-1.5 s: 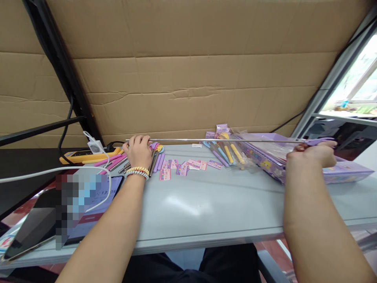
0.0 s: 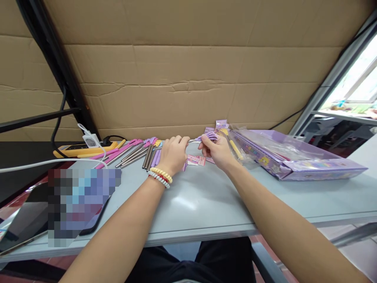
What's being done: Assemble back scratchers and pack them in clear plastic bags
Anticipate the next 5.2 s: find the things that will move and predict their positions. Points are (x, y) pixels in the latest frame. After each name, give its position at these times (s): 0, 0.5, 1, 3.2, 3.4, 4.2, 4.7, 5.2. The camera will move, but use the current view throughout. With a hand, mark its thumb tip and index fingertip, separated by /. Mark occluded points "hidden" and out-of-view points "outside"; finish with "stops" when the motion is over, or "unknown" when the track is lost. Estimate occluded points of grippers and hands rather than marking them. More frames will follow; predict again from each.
telescopic back scratcher with purple claw: (196, 140) (204, 130) (230, 137) (237, 137) (237, 135) (198, 142) (193, 142) (197, 141)
left hand: (186, 144)/(189, 142) (163, 138)/(166, 138) (153, 137)/(155, 137) (152, 136)/(155, 134) (151, 135)/(154, 134) (194, 143)/(190, 146) (188, 145)/(188, 141) (189, 147)/(178, 149)
right hand: (202, 134)/(203, 144) (248, 116)/(247, 128) (331, 134)/(310, 142) unknown

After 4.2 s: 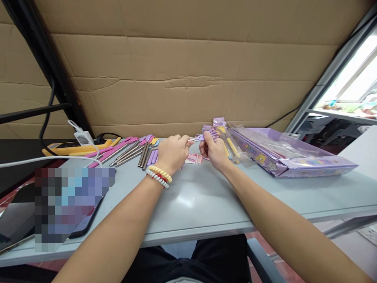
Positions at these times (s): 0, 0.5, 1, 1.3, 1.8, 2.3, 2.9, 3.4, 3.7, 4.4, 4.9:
telescopic back scratcher with purple claw: (195, 139) (189, 140) (194, 139) (199, 139) (204, 140) (202, 142) (209, 138) (213, 136) (217, 136) (214, 140) (191, 140)
purple handle sleeve: hidden hidden hidden hidden hidden hidden (174, 145) (176, 145) (180, 143) (185, 148) (163, 143)
left hand: (190, 141)/(187, 143) (184, 143)/(185, 139) (186, 145)/(175, 147) (189, 145)/(179, 154) (153, 141)/(146, 139) (158, 150)/(154, 149) (167, 148)/(166, 148) (169, 147)/(169, 148) (171, 146)/(174, 146) (180, 148)/(177, 157) (159, 138)/(158, 148)
right hand: (203, 129)/(200, 147) (193, 141)/(195, 152) (207, 129)/(205, 141) (207, 131)/(204, 137) (203, 135)/(200, 138) (199, 136)/(198, 142) (213, 128)/(204, 136) (218, 129)/(210, 134) (222, 129)/(216, 134) (224, 127)/(218, 136) (222, 128)/(217, 132)

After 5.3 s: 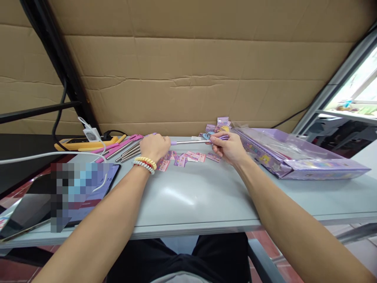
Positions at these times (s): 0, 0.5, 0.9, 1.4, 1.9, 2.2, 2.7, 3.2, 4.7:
telescopic back scratcher with purple claw: (194, 142) (191, 142) (181, 149) (181, 150) (182, 150) (181, 149) (180, 157) (184, 156) (184, 148)
left hand: (163, 138)/(160, 144) (164, 137)/(159, 144) (158, 136)/(157, 142) (161, 136)/(155, 142) (166, 136)/(158, 141) (165, 134)/(159, 139) (161, 125)/(159, 128) (145, 110)/(147, 130) (156, 128)/(151, 133)
right hand: (210, 139)/(212, 139) (203, 140)/(204, 141) (190, 157)/(185, 151) (188, 154)/(181, 155) (188, 153)/(179, 152) (186, 154)/(177, 154) (186, 171)/(184, 165) (184, 165)/(187, 167) (196, 159)/(193, 154)

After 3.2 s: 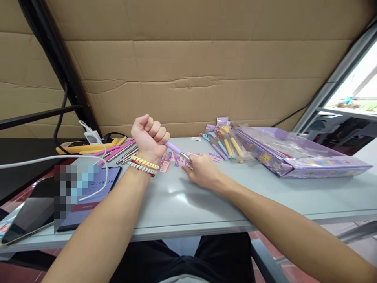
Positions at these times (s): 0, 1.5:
telescopic back scratcher with purple claw: (185, 156) (185, 148)
left hand: (146, 112)/(148, 132) (157, 129)/(152, 134)
right hand: (186, 166)/(189, 168) (198, 159)/(194, 154)

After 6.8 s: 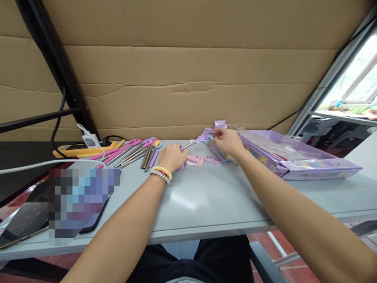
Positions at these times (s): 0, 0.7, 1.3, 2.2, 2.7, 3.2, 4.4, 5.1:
telescopic back scratcher with purple claw: (190, 145) (187, 146) (187, 144) (184, 142) (195, 147) (198, 145) (202, 152) (196, 147)
purple handle sleeve: (179, 149) hidden hidden hidden (186, 151) (184, 149) (190, 154) (186, 151)
left hand: (183, 150)/(182, 155) (182, 150)/(178, 156) (182, 151)/(179, 155) (179, 148)/(179, 150) (189, 152)/(185, 155) (190, 151)/(179, 155) (194, 156)/(187, 157) (184, 154)/(182, 155)
right hand: (216, 139)/(215, 137) (231, 146)/(233, 141) (230, 145)/(232, 140) (254, 129)/(249, 127) (215, 140)/(214, 138) (214, 139)/(217, 147) (208, 151)/(212, 149) (233, 139)/(233, 137)

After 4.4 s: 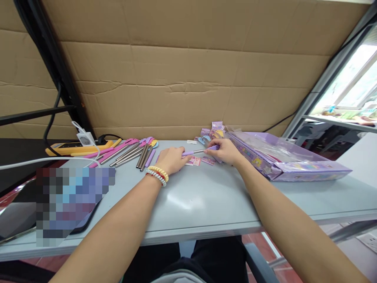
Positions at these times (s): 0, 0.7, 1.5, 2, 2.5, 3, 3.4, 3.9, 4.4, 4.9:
telescopic back scratcher with purple claw: (198, 152) (192, 147) (189, 145) (186, 132) (185, 127) (189, 132) (192, 127) (198, 135) (198, 142) (194, 143)
purple handle sleeve: (186, 154) (182, 151) (181, 149) (179, 140) (181, 137) (184, 141) (186, 138) (186, 145) (185, 147) (181, 148)
clear plastic bag: hidden hidden hidden (207, 137) (192, 148) (194, 141) (197, 139) (206, 141) (226, 136) (226, 136)
left hand: (190, 156)/(183, 157) (180, 154)/(178, 155) (181, 151)/(178, 155) (178, 144)/(176, 148) (182, 140)/(183, 146) (187, 142)/(186, 149) (189, 141)/(190, 147) (190, 149)/(190, 150) (189, 149)/(188, 151) (187, 149)/(183, 155)
right hand: (204, 152)/(208, 150) (229, 140)/(229, 138) (247, 146)/(245, 148) (205, 146)/(201, 141) (193, 161)/(186, 158) (192, 159)/(184, 158) (196, 143)/(201, 145) (208, 135)/(210, 137) (223, 128)/(225, 129) (225, 129)/(223, 129)

